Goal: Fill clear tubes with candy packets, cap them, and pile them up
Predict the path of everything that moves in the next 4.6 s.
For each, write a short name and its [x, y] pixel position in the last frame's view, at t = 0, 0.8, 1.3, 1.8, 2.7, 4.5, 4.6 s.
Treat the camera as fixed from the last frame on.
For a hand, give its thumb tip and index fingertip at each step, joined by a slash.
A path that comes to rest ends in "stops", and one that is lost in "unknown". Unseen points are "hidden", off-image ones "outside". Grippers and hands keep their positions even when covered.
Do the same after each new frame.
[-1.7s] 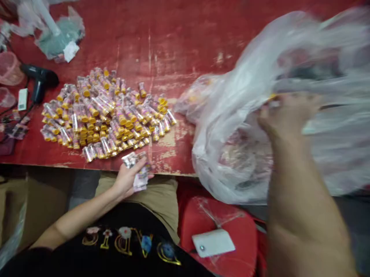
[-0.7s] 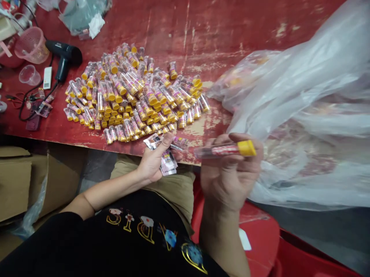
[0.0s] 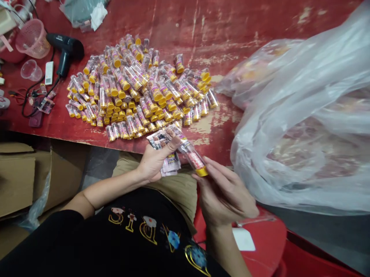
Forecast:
stack of printed label sleeves: [166, 151] [141, 152] [131, 158] [167, 157] [166, 152] [113, 151] [111, 150]
clear tube with yellow cap: [193, 158] [151, 142] [147, 118] hidden hidden hidden hidden
clear tube with yellow cap: hidden hidden hidden hidden [218, 142] [117, 133] [114, 133]
left hand: [186, 134]/[176, 137] [154, 142]/[153, 145] [131, 145]/[133, 141] [188, 144]/[179, 147] [180, 130]/[174, 137] [113, 134]/[114, 132] [112, 134]/[112, 132]
right hand: [192, 174]/[204, 166] [160, 152]/[161, 147] [146, 129]/[138, 122] unknown

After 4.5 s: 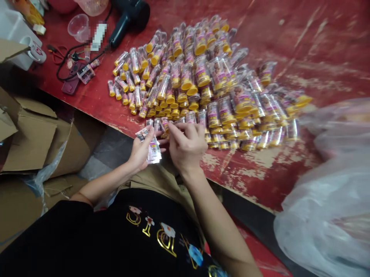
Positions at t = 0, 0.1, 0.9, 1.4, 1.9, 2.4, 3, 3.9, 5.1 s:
stack of printed label sleeves: [150, 145] [147, 143] [206, 169] [226, 166] [243, 171] [234, 157] [237, 159] [238, 162] [236, 164]
clear tube with yellow cap: hidden hidden hidden [352, 204] outside outside [369, 218] [332, 206] [327, 207]
left hand: [161, 127]/[156, 123] [160, 127]/[154, 123] [237, 159]/[217, 158] [270, 153]/[241, 149] [300, 164]/[263, 160] [284, 151]/[253, 140] [274, 154]/[261, 141] [285, 158]/[256, 143] [276, 161]/[258, 154]

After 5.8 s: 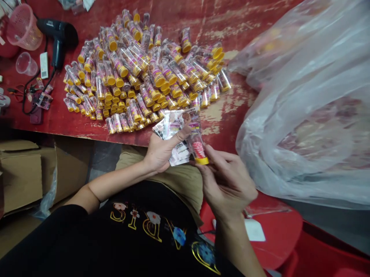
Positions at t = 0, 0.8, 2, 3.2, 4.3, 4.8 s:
stack of printed label sleeves: [174, 138] [179, 148] [179, 142] [202, 134] [186, 126] [188, 127]
clear tube with yellow cap: [198, 147] [196, 140] [225, 73] stops
clear tube with yellow cap: hidden hidden hidden hidden [251, 144] [257, 132]
left hand: [201, 126]/[180, 113] [212, 151]/[190, 139] [193, 122]/[191, 129] [232, 119]/[219, 121] [203, 99]/[192, 99] [226, 109]/[197, 127]
right hand: [194, 165]/[210, 149] [204, 152]/[206, 143] [230, 86]/[231, 79] [358, 36]/outside [213, 131]/[210, 131] [227, 119]/[222, 129]

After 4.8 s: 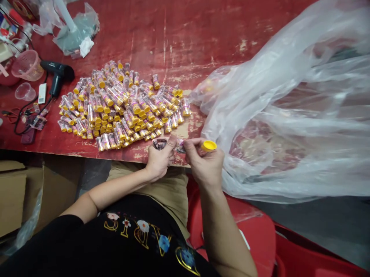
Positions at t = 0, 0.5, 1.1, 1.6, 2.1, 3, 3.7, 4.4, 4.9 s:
stack of printed label sleeves: [162, 145] [164, 155] [157, 149] [160, 153] [161, 153] [161, 151] [164, 154] [164, 156] [164, 149]
clear tube with yellow cap: [207, 148] [210, 148] [199, 161] [207, 156] [187, 157] [180, 139] hidden hidden hidden
left hand: [183, 132]/[169, 145] [182, 136]/[169, 148] [177, 136]/[166, 147] [181, 138]/[167, 148] [185, 143]/[173, 150] [178, 136]/[173, 140] [173, 143]/[173, 143] [181, 148]/[174, 147] [184, 141]/[171, 140]
right hand: [186, 139]/[187, 146] [209, 151]/[223, 140] [193, 149]/[186, 157] [206, 155]/[217, 142] [190, 170]/[197, 152] [189, 143]/[190, 137] [289, 115]/[282, 112] [300, 106]/[295, 107] unknown

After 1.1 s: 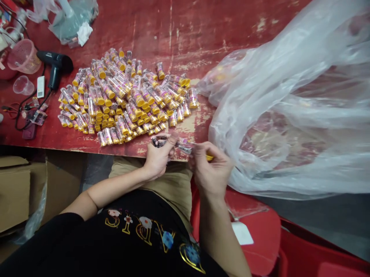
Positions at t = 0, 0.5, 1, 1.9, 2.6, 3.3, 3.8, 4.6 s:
stack of printed label sleeves: [161, 144] [165, 148] [166, 148] [165, 146] [168, 149] [169, 151] [169, 144] [160, 136]
clear tube with yellow cap: [207, 156] [216, 151] [193, 152] [186, 132] hidden hidden hidden hidden
left hand: [184, 129]/[171, 141] [187, 131]/[172, 142] [193, 137]/[178, 144] [184, 129]/[179, 134] [178, 137]/[178, 137] [187, 142]/[179, 141] [191, 135]/[177, 134] [184, 137]/[174, 132]
right hand: [201, 143]/[193, 152] [216, 150]/[228, 135] [197, 165]/[206, 147] [196, 137]/[197, 131] [310, 104]/[301, 101] [324, 93]/[317, 94] unknown

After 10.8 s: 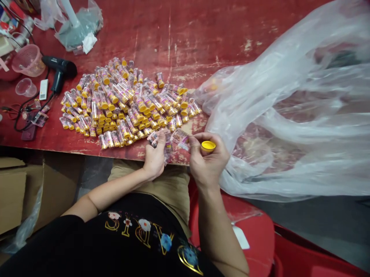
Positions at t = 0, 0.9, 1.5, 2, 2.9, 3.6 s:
stack of printed label sleeves: [158, 142] [169, 144] [164, 149] [166, 149] [163, 153] [168, 156]
clear tube with yellow cap: [206, 148] [227, 150] [235, 149] [228, 155] [207, 156] [202, 160]
left hand: [173, 130]/[166, 138] [201, 137]/[185, 144] [189, 134]/[172, 145] [190, 135]/[176, 146] [176, 131]/[168, 146] [190, 138]/[177, 149]
right hand: [191, 138]/[192, 140] [208, 135]/[209, 139] [245, 149]/[243, 139] [240, 163]/[246, 153] [214, 149]/[208, 142] [198, 164]/[212, 158]

